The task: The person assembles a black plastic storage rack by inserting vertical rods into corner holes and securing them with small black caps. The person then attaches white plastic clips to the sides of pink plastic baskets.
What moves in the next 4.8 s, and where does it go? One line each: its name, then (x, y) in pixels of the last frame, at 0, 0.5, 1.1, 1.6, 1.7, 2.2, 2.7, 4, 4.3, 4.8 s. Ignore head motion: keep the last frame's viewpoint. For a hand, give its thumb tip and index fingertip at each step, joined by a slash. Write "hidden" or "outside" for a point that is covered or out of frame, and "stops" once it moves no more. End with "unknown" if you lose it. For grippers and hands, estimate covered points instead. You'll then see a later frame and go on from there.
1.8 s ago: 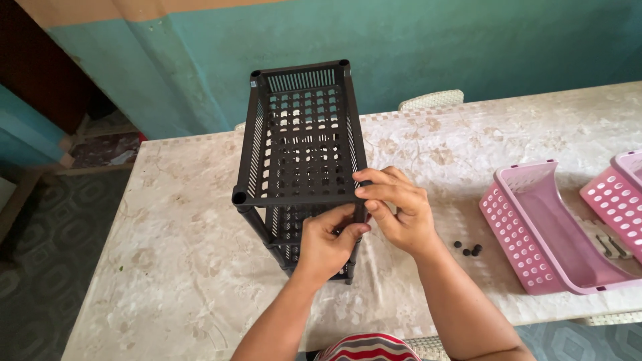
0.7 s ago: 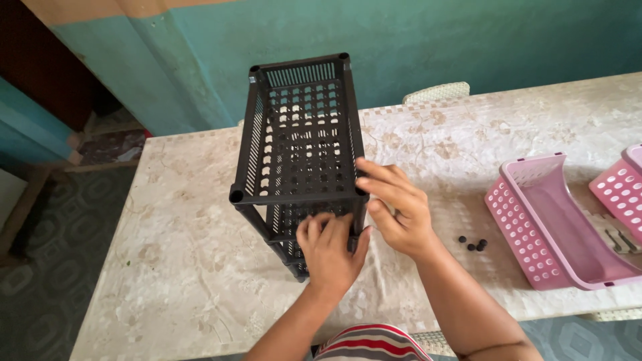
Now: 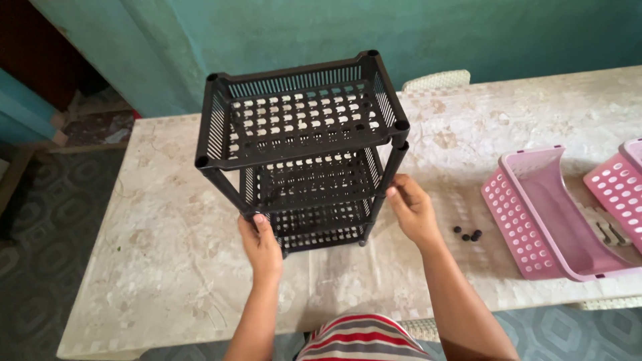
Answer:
black plastic storage rack: (304, 150) (315, 152) (326, 155) (326, 162) (328, 162) (326, 158) stops
left hand: (259, 215)/(249, 204) (320, 222)/(298, 199) (386, 222)/(386, 206) (374, 226)/(387, 208) (379, 226)/(384, 209) (389, 231)/(380, 222) (384, 229)/(387, 218) (370, 232)/(376, 215) (373, 238)/(372, 220) (368, 232)/(374, 216)
right hand: (388, 190)/(386, 183) (364, 240)/(374, 235) (376, 199)/(381, 174) (380, 213)/(381, 185) (382, 214)/(381, 188) (379, 214)/(380, 187) (384, 203)/(379, 191) (380, 212)/(379, 206) stops

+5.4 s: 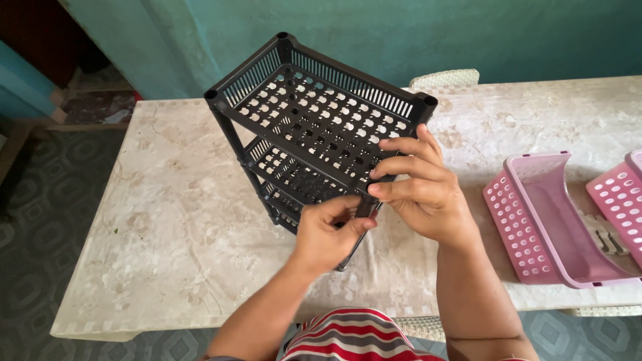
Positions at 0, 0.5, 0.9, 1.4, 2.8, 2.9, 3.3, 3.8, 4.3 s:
black plastic storage rack: (318, 143) (318, 141) (318, 143) (328, 133) (321, 121) (316, 124) (307, 126) (303, 137) (301, 143)
left hand: (374, 222)/(371, 206) (374, 219)/(372, 208) (365, 221)/(360, 202) (314, 212)/(321, 200) (358, 206)/(358, 190) (357, 201)/(358, 186) (321, 198)/(312, 183) (337, 209)/(325, 182) (347, 202)/(335, 192)
right hand: (374, 196)/(376, 194) (374, 195)/(377, 194) (372, 195)/(375, 192) (431, 160)/(437, 142) (380, 169)/(360, 157) (378, 168)/(357, 154) (366, 184)/(379, 158) (338, 229)/(347, 221) (345, 236)/(356, 221)

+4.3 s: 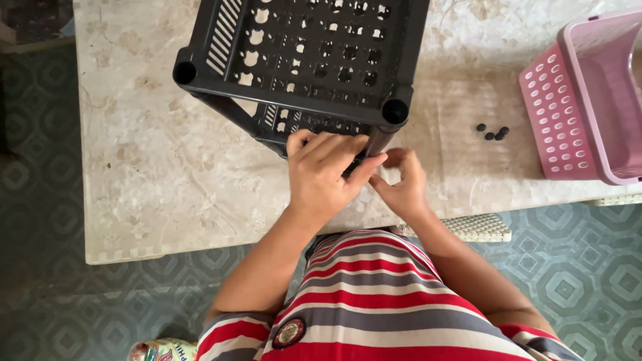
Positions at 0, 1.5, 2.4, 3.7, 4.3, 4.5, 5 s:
black plastic storage rack: (306, 70) (385, 74) (350, 47) (267, 50) (285, 47) (280, 48) (319, 53)
left hand: (382, 156)/(364, 144) (330, 151)/(322, 128) (376, 152)/(362, 141) (377, 146)/(366, 130) (383, 153)/(378, 142) (370, 158)/(366, 133) (373, 188)/(373, 148)
right hand: (368, 176)/(381, 157) (399, 151)/(398, 143) (352, 176)/(352, 163) (364, 161)/(368, 146) (378, 140)/(389, 123) (371, 144)/(393, 118) (425, 88)/(435, 70)

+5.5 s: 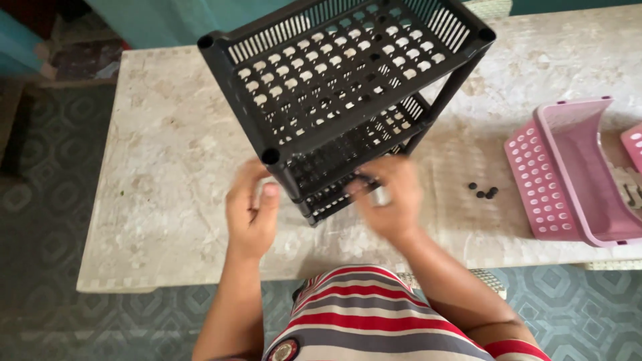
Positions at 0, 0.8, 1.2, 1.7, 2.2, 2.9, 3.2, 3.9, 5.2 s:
black plastic storage rack: (341, 100) (339, 89) (345, 83) (356, 93) (347, 103) (337, 106) (404, 89) (481, 100) (408, 92)
left hand: (277, 181)/(278, 158) (301, 180)/(301, 161) (307, 187)/(292, 175) (314, 203)/(319, 194) (318, 217)/(307, 200) (307, 207)/(289, 201) (336, 189)/(315, 154) (408, 181)/(413, 170) (355, 194)/(354, 178)
right hand: (355, 180)/(364, 170) (327, 170)/(320, 153) (303, 158)/(271, 137) (310, 193)/(322, 177) (302, 190)/(320, 182) (361, 197)/(363, 187) (443, 162)/(429, 137) (453, 183)/(443, 148) (351, 178)/(358, 168)

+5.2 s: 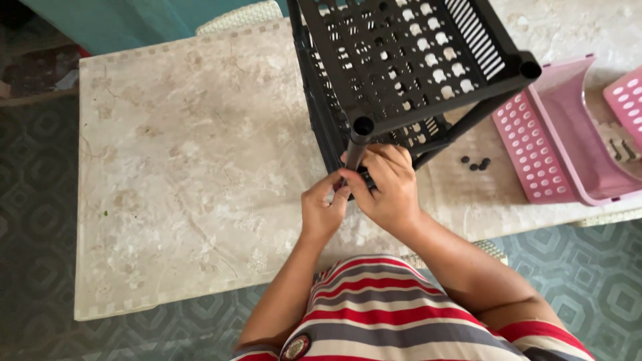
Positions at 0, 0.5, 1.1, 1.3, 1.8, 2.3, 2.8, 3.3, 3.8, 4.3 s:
black plastic storage rack: (396, 75) (384, 90) (396, 102) (393, 104) (392, 93) (333, 81) (356, 48) (356, 48) (385, 56) (500, 67)
small black cap: (473, 166) (473, 166) (473, 166) (473, 166) (473, 166) (473, 166) (453, 154) (427, 157) (575, 66) outside
left hand: (348, 187)/(345, 171) (341, 195)/(339, 187) (344, 202)/(342, 186) (345, 199)/(346, 190) (347, 198)/(346, 187) (332, 200)/(319, 189) (412, 195)/(408, 177) (396, 160)/(394, 142) (455, 133)/(439, 94) (491, 170)/(472, 157)
right hand: (344, 172)/(351, 161) (337, 171)/(341, 155) (370, 186)/(378, 177) (370, 190)/(369, 186) (386, 199)/(382, 189) (451, 160)/(457, 147) (437, 160)/(442, 157) (405, 173)/(406, 163) (486, 93)/(498, 67) (562, 149)/(565, 117)

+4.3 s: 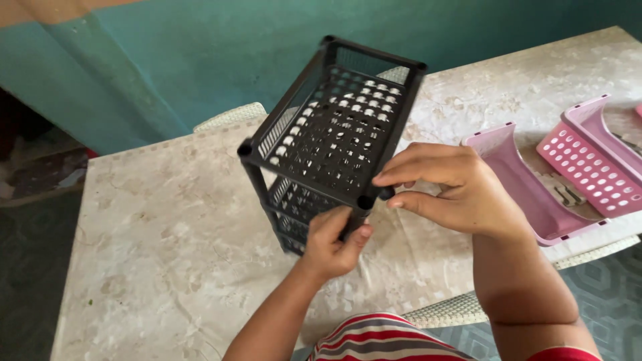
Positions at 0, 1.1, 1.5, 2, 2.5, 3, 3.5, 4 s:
black plastic storage rack: (331, 150) (352, 156) (353, 158) (352, 162) (350, 162) (348, 164) (322, 153) (316, 150)
small black cap: (386, 192) (402, 214) (395, 208) (388, 209) (379, 211) (365, 216) (416, 126) (416, 126)
left hand: (371, 226)/(362, 218) (385, 224)/(377, 218) (386, 225)/(379, 221) (382, 224)/(377, 221) (381, 227)/(375, 209) (373, 239)/(367, 228) (279, 210)/(277, 203) (353, 250)/(346, 246)
right hand: (391, 202)/(381, 180) (396, 224)/(370, 191) (392, 217)/(379, 194) (388, 213)/(375, 195) (389, 234)/(375, 200) (350, 236)/(365, 210) (366, 229)/(369, 216) (412, 194)/(415, 174)

